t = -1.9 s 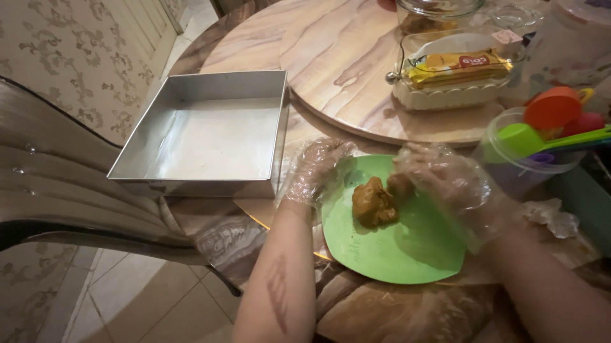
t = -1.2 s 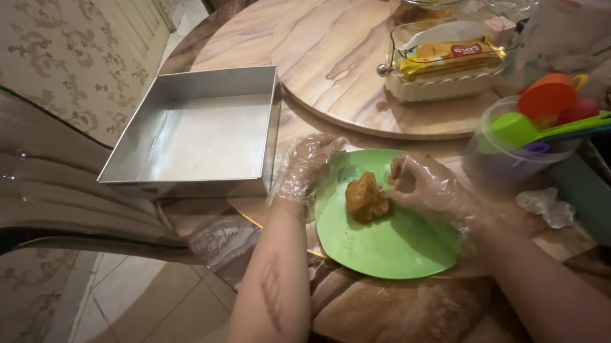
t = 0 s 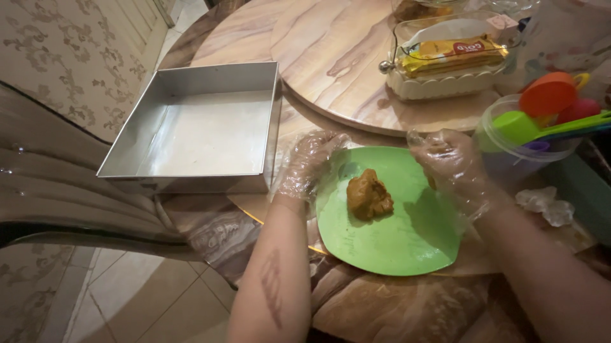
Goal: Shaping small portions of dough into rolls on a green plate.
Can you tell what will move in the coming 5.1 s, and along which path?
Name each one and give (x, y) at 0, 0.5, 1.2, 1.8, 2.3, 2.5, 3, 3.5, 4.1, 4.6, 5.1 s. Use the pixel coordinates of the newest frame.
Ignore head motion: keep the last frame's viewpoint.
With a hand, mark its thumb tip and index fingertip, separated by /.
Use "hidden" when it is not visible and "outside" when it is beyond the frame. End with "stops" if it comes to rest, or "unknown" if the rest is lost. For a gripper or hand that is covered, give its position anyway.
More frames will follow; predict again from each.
small portion of brown dough: (435, 173) (402, 173) (406, 179) (424, 160) (395, 158) (403, 181) (405, 183) (421, 176) (426, 170) (427, 178) (385, 163)
left hand: (350, 136)/(348, 137) (348, 139)/(343, 143) (344, 135)/(340, 137) (347, 136)/(346, 137) (348, 136)/(346, 138) (348, 135)/(346, 136) (344, 134)/(343, 136) (349, 135)/(347, 136) (352, 136)/(350, 138) (349, 137)/(346, 138) (362, 153)/(359, 137)
right hand: (411, 146)/(422, 159) (422, 155)/(414, 134) (384, 195)/(393, 187) (402, 160)/(410, 163) (393, 166)/(388, 153) (412, 151)/(396, 146) (397, 199)/(393, 183) (401, 165)/(407, 145) (409, 149)/(409, 157) (410, 143)/(418, 166) (448, 128)/(419, 148)

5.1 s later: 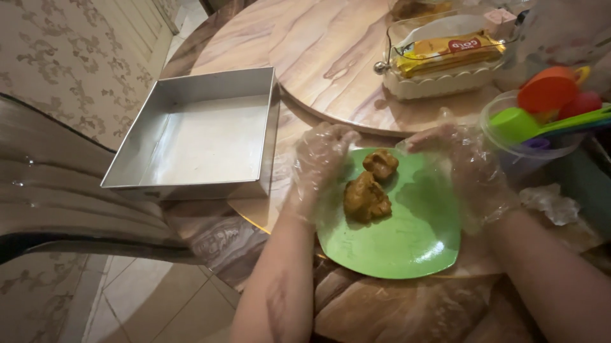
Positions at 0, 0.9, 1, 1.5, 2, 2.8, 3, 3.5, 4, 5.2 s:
small portion of brown dough: (381, 165) (370, 137) (366, 138) (352, 141) (351, 139) (324, 139) (338, 139) (333, 148) (323, 135) (323, 154)
left hand: (357, 156)/(354, 140) (389, 148)/(374, 125) (382, 147)/(370, 124) (366, 143)/(368, 138) (370, 138)/(365, 138) (302, 121)/(325, 121) (332, 119)/(329, 111) (339, 115)/(324, 137) (303, 130)/(311, 126) (307, 114)/(328, 121)
right hand: (441, 129)/(413, 149) (458, 113)/(418, 143) (456, 116)/(415, 138) (452, 152)/(424, 145) (441, 119)/(416, 151) (426, 135)/(413, 155) (422, 156)/(410, 158) (437, 132)/(413, 153) (430, 137)/(410, 156) (408, 143)/(404, 167)

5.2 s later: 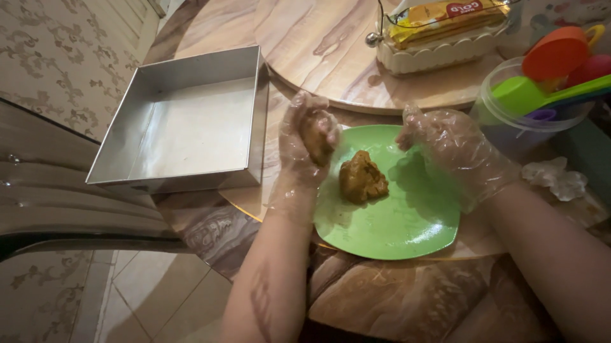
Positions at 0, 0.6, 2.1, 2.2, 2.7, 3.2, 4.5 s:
small portion of brown dough: (316, 136) (318, 138) (340, 137) (340, 138) (330, 141) (326, 143) (307, 126)
left hand: (297, 94)/(319, 101) (300, 105)/(322, 112) (341, 102)/(344, 105) (343, 105)/(348, 106) (333, 104)/(341, 106) (325, 101)/(336, 111) (277, 96)/(296, 92)
right hand: (406, 120)/(403, 147) (398, 130)/(401, 148) (387, 158)/(394, 166) (392, 159)/(384, 156) (394, 168)/(383, 155) (384, 162)/(387, 167) (390, 162)/(395, 165)

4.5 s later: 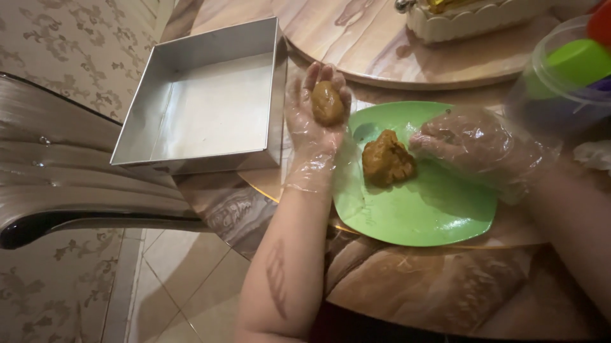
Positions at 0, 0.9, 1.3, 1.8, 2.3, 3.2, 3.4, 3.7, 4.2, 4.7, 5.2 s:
small portion of brown dough: (327, 103) (321, 97) (328, 94) (334, 89) (326, 104) (342, 60) (327, 92) (347, 109) (357, 111) (440, 160) (446, 136)
left hand: (296, 71)/(316, 66) (301, 79)/(305, 90) (323, 72)/(326, 70) (325, 72)/(317, 59) (312, 60)/(316, 62) (320, 63)/(335, 53) (297, 70)/(332, 64) (332, 67)/(342, 86) (331, 71)/(359, 95) (346, 73)/(389, 63) (329, 66)/(360, 79)
right hand: (417, 141)/(422, 144) (427, 142)/(411, 139) (411, 143)/(418, 145) (415, 146)/(419, 142) (431, 149)/(415, 139) (413, 142)/(414, 145) (409, 139)/(428, 157) (411, 144)/(424, 156) (418, 143)/(423, 146) (422, 113)/(427, 122) (428, 141)/(427, 136)

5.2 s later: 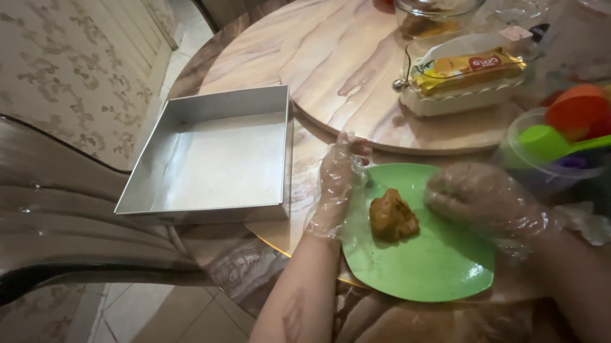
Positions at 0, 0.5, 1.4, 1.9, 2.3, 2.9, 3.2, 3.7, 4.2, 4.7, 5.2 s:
small portion of brown dough: (445, 198) (413, 217) hidden hidden (415, 222) (440, 212) (440, 212) (440, 212) (435, 220) (420, 226) (428, 237)
large lump of brown dough: (392, 217) (390, 219) (377, 217) stops
left hand: (342, 134)/(366, 145) (359, 135)/(380, 152) (360, 138)/(380, 156) (361, 138)/(379, 154) (358, 136)/(378, 154) (361, 137)/(380, 157) (355, 135)/(380, 152) stops
right hand: (429, 203)/(426, 197) (391, 243)/(387, 196) (393, 205)/(396, 216) (401, 218)/(411, 215) (409, 245)/(403, 208) (453, 190)/(457, 146) (444, 178)/(454, 173) (456, 156)/(472, 172) (438, 202)/(428, 226) (413, 249)/(396, 209) (454, 205)/(446, 161)

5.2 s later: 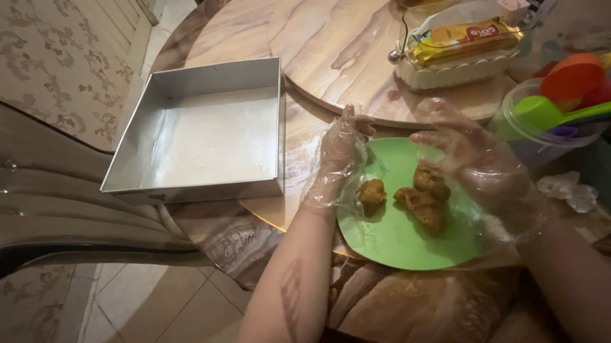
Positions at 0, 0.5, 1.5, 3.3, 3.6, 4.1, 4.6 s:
small portion of brown dough: (421, 206) (421, 206) (416, 198) (418, 199) (413, 206) stops
right hand: (447, 174)/(441, 129) (470, 168)/(468, 88) (397, 210)/(400, 203) (427, 224)/(415, 184) (419, 217)/(421, 200) (412, 219)/(410, 202) (415, 229)/(403, 185)

